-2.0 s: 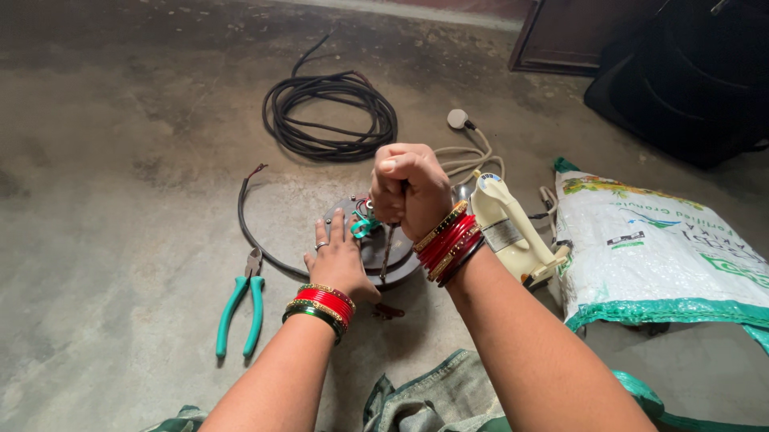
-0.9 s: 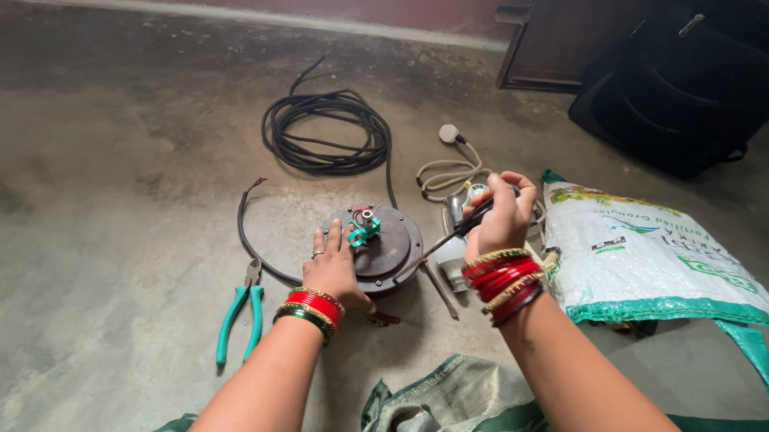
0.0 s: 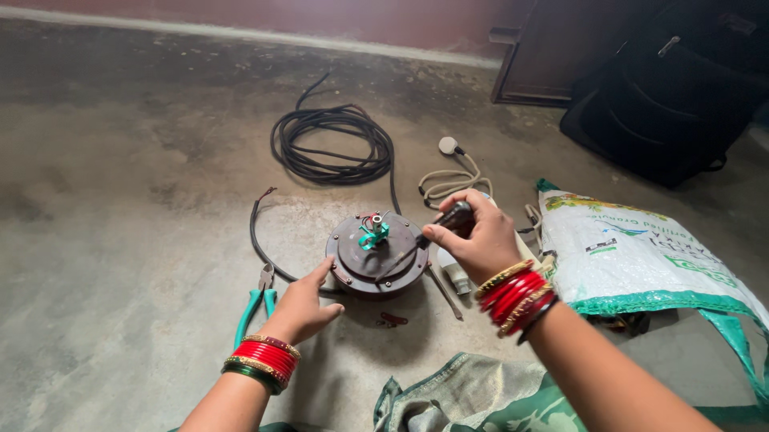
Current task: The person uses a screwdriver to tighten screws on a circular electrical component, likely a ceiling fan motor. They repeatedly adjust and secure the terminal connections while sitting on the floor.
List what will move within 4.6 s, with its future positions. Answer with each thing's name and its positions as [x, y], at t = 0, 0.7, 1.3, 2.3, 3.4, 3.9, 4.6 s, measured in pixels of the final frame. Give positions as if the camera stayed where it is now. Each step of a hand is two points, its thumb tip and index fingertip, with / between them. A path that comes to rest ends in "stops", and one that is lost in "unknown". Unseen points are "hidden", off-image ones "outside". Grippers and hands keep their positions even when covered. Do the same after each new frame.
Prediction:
black-handled screwdriver: [425, 239] [421, 227] [408, 247] [393, 246] [380, 244] stops
left hand: [340, 310]/[331, 253] [344, 315]/[341, 271] [345, 307]/[340, 267] [358, 298]/[353, 265] [381, 261]/[383, 258] [385, 265]/[382, 262] [382, 259]/[384, 256]
right hand: [427, 230]/[444, 210] [432, 204]/[442, 197] [413, 231]/[423, 218] [396, 233]/[404, 215] [383, 231]/[371, 188] [381, 224]/[382, 200] [385, 220]/[392, 201]

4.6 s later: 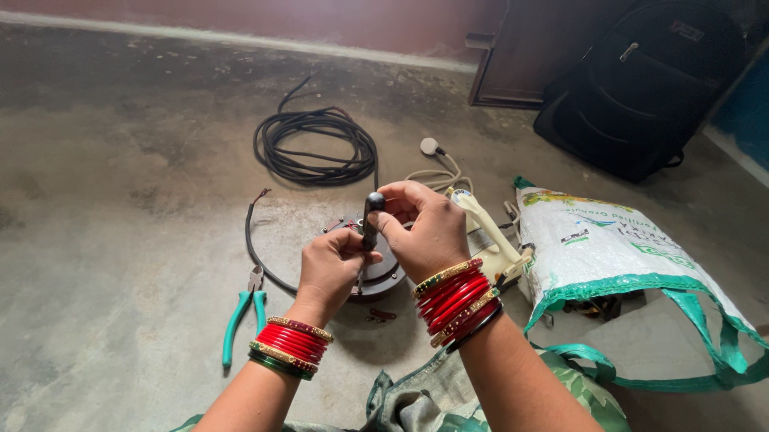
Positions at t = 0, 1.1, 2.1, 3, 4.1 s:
left hand: [371, 253]/[372, 250] [389, 249]/[388, 231] [382, 253]/[387, 231] stops

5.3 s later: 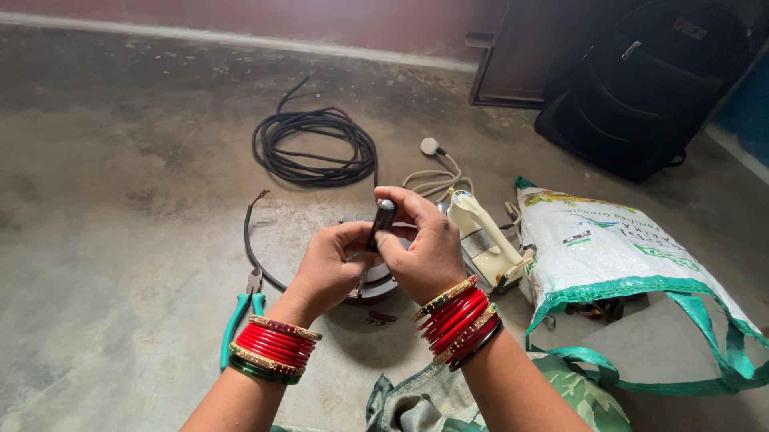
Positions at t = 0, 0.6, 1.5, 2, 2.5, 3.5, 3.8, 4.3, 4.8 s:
right hand: [380, 231]/[379, 191] [373, 231]/[382, 190] [381, 229]/[380, 192] [368, 235]/[380, 193] [385, 231]/[384, 197] [375, 232]/[382, 193] [368, 230]/[381, 193] [378, 230]/[394, 196] [387, 231]/[398, 196]

